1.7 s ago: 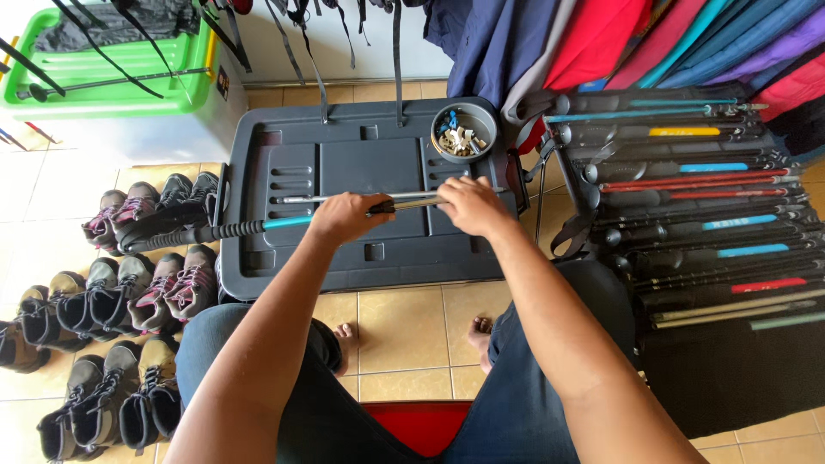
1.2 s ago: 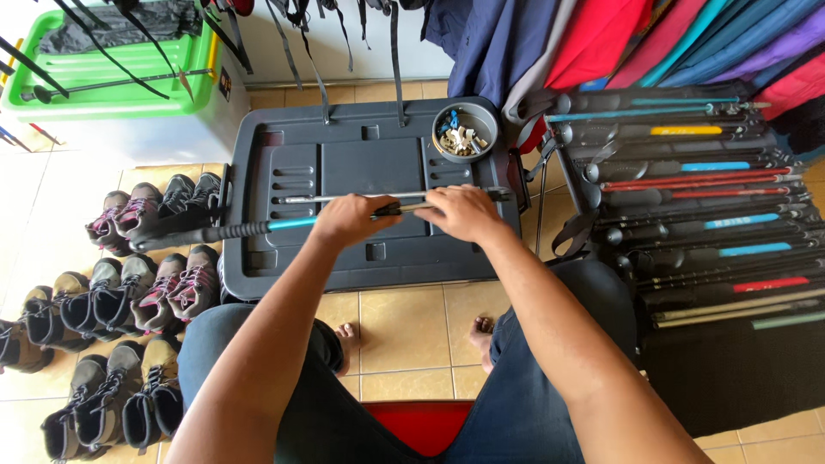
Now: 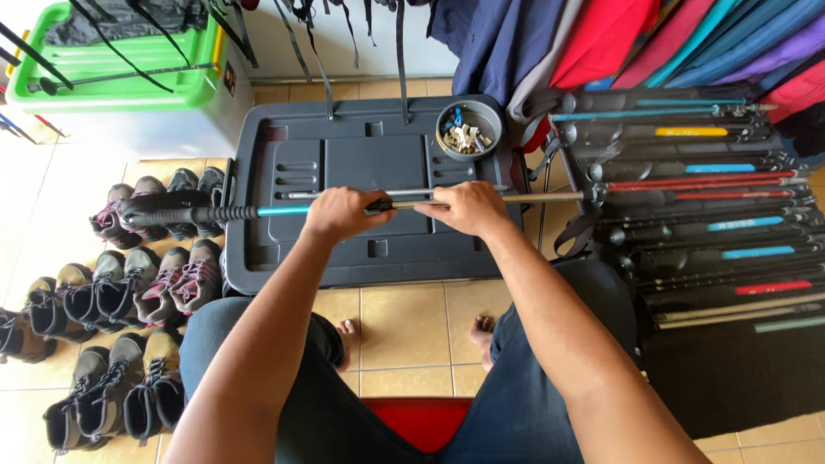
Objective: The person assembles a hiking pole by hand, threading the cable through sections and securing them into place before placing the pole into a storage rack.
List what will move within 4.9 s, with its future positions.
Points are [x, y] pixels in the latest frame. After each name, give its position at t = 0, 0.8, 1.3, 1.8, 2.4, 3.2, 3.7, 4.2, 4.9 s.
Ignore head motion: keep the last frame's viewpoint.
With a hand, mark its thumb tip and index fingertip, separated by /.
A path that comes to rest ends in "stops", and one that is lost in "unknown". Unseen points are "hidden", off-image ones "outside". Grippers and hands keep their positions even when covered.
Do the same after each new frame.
teal pole section with black grip: [256, 211] [247, 209] [287, 221] [228, 249] [256, 250] [298, 224] [378, 210] stops
silver pole section with black clamp: [483, 200] [521, 189] [520, 194] [425, 189] [403, 199] [392, 200] stops
left hand: [392, 217]/[386, 202] [384, 210]/[374, 196] [396, 220]/[398, 206] [328, 196]/[324, 185] [360, 206]/[354, 193] [395, 221]/[393, 228] [358, 218]/[360, 206] [329, 218]/[331, 201] [327, 221]/[329, 195]
right hand: [417, 210]/[451, 211] [424, 202]/[450, 205] [416, 219]/[434, 208] [453, 215]/[453, 197] [421, 201]/[422, 200] [410, 239]/[412, 219] [480, 215]/[485, 209] [471, 213]/[474, 204] [462, 216]/[451, 182]

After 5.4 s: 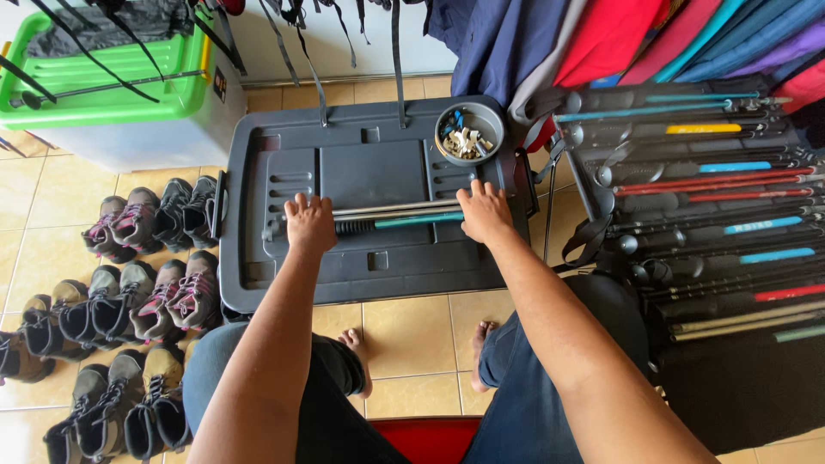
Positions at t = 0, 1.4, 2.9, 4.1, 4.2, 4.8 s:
teal pole section with black grip: [378, 224] [458, 222] [725, 374] [726, 376] [730, 376] [737, 376]
silver pole section with black clamp: [391, 214] [482, 215] [776, 362] [774, 365] [777, 364] [798, 366]
thin silver pole section with tip: [391, 208] [488, 211] [775, 355] [767, 349] [793, 353] [782, 351]
left hand: [329, 235]/[326, 212] [419, 263]/[424, 226] [700, 417]/[728, 363] [690, 419]/[725, 381] [693, 420]/[725, 381] [695, 416]/[716, 385]
right hand: [465, 224]/[463, 199] [566, 204]/[568, 185] outside outside outside outside

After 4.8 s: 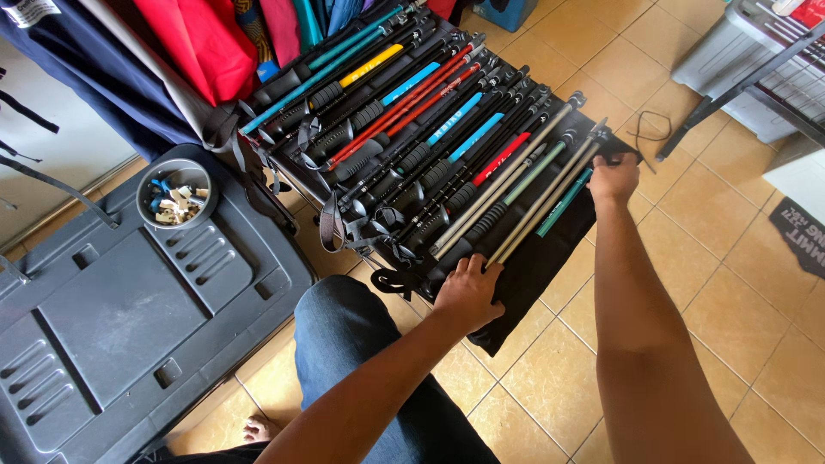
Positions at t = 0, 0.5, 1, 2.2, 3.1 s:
teal pole section with black grip: [539, 233] [539, 239] [556, 228] stops
left hand: [496, 306]/[498, 269] [500, 316]/[501, 272] [423, 250]/[413, 220] [177, 370]/[157, 344] [207, 399]/[187, 370]
right hand: [596, 159]/[610, 156] [571, 160]/[603, 149] [483, 168]/[493, 148] [294, 236]/[289, 202] [272, 339]/[247, 324]

